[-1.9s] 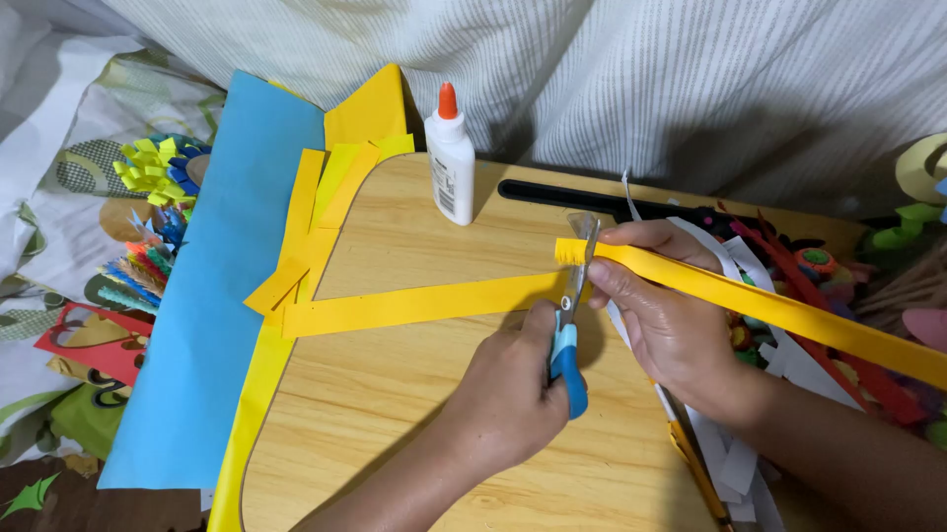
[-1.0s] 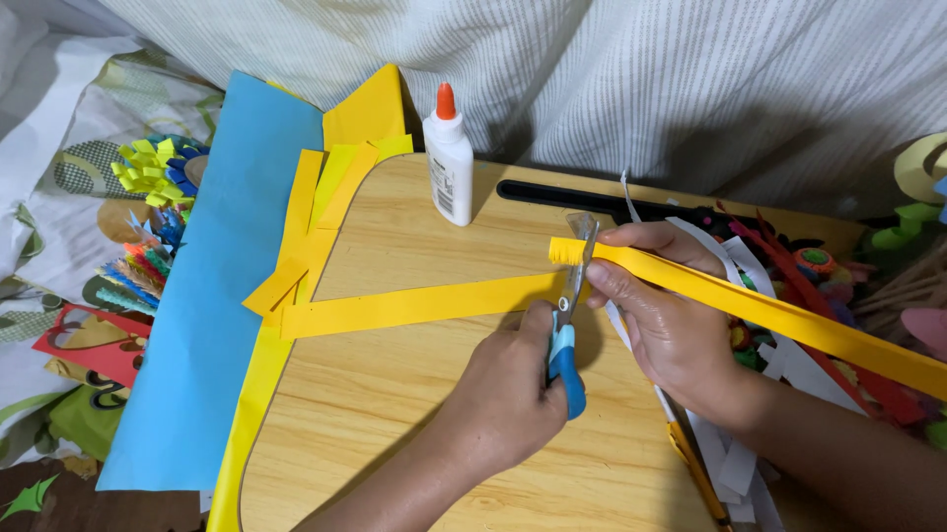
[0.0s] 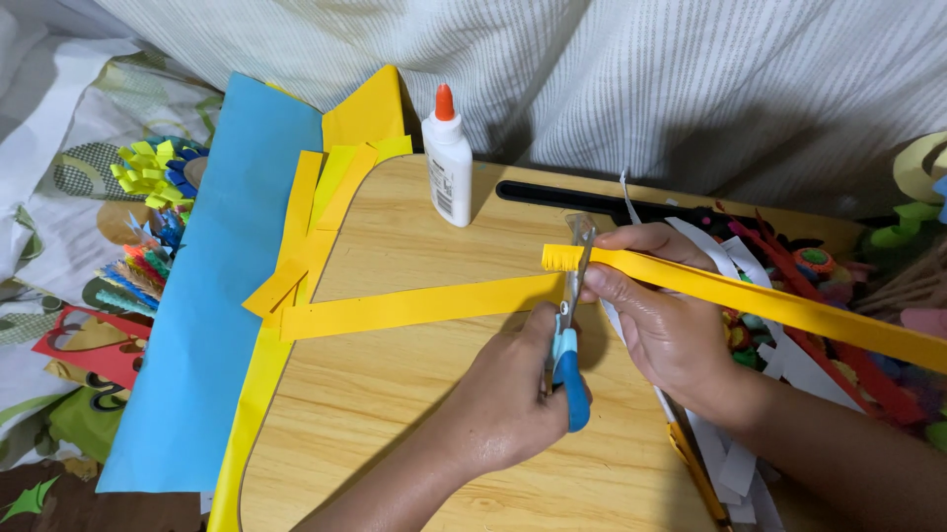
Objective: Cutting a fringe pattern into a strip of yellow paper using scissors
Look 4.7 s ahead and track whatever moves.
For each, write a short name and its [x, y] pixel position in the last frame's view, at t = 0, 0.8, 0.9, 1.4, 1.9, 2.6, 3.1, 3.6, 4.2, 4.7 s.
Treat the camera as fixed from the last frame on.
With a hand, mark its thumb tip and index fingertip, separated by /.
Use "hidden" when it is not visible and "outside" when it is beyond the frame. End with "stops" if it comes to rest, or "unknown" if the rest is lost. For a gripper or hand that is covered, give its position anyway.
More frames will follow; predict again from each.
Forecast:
folded yellow paper strip with fringe: [741, 297] [740, 297] [740, 294] [740, 291] [738, 292] [738, 286] [735, 283] stops

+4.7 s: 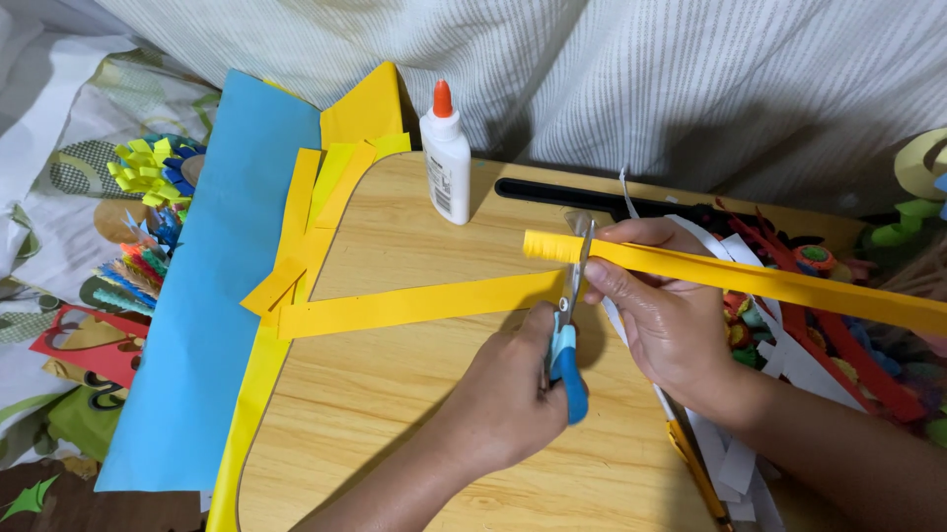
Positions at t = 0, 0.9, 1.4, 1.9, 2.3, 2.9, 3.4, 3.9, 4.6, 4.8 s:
folded yellow paper strip with fringe: [731, 275] [727, 272] [728, 272] [726, 270] [725, 272] [722, 268] [723, 270] [719, 272] [713, 269] [710, 270]

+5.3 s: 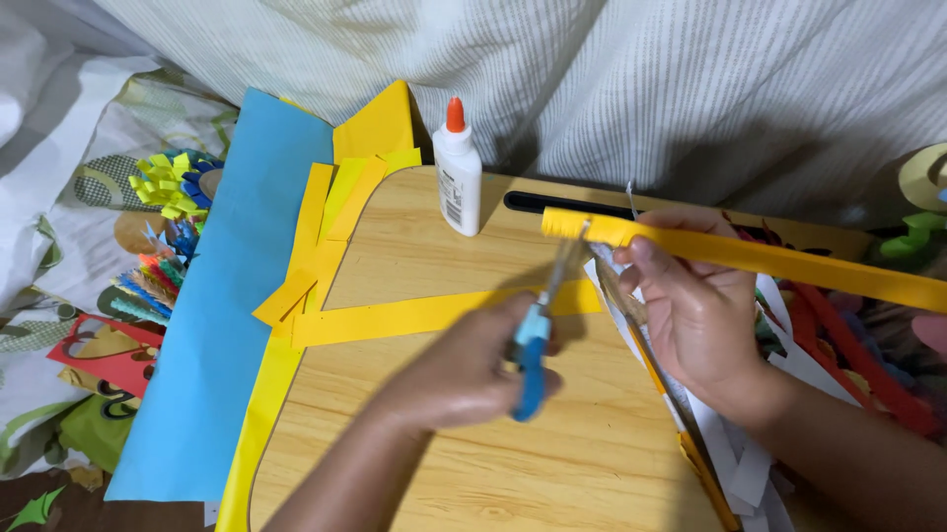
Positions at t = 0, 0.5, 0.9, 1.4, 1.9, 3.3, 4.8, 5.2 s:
blue-handled scissors: [539, 313] [401, 237] [427, 240] [436, 245] [432, 244] [579, 322] [581, 328] [581, 330]
folded yellow paper strip with fringe: [747, 256] [693, 270] [675, 274] [681, 279] [681, 278] [738, 296] [727, 298] [727, 298]
left hand: [553, 384]/[547, 350] [499, 281]/[455, 252] [509, 289]/[473, 258] [513, 293]/[477, 260] [505, 286]/[467, 254] [572, 389]/[576, 357] [574, 398]/[585, 361] [571, 399]/[577, 365]
right hand: [639, 249]/[652, 227] [597, 278]/[602, 255] [596, 283]/[598, 259] [601, 287]/[602, 266] [600, 283]/[600, 259] [623, 268]/[630, 248] [614, 274]/[622, 258] [615, 276]/[623, 259]

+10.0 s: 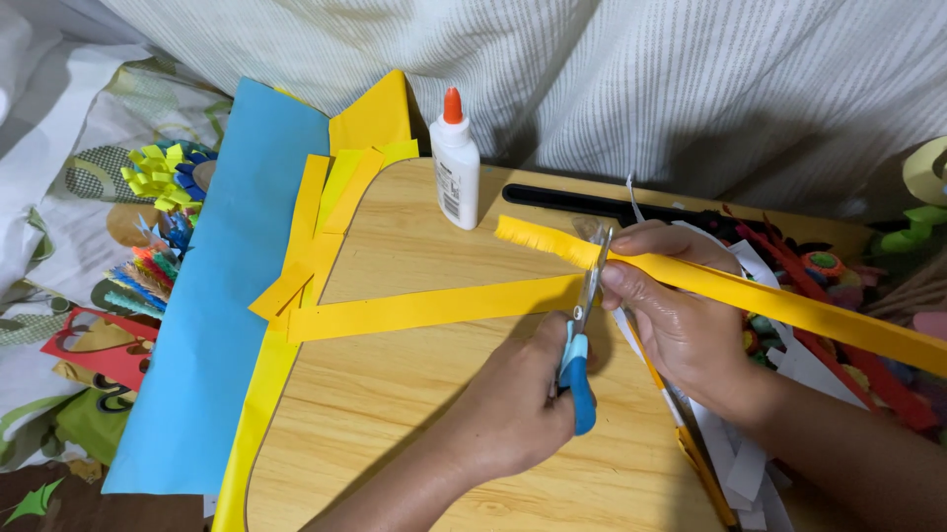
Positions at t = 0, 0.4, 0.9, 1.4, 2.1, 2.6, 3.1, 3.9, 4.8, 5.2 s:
folded yellow paper strip with fringe: [713, 285] [712, 286] [711, 286] [702, 281] [703, 284] [708, 283] [701, 280] [703, 282] [699, 275] [692, 273]
left hand: [563, 388]/[579, 363] [564, 387]/[581, 365] [565, 392]/[574, 365] [568, 394]/[582, 368] [569, 395]/[580, 363] [564, 386]/[583, 358] [554, 385]/[557, 367] [563, 387]/[580, 358] [553, 390]/[555, 335] [557, 391]/[558, 346]

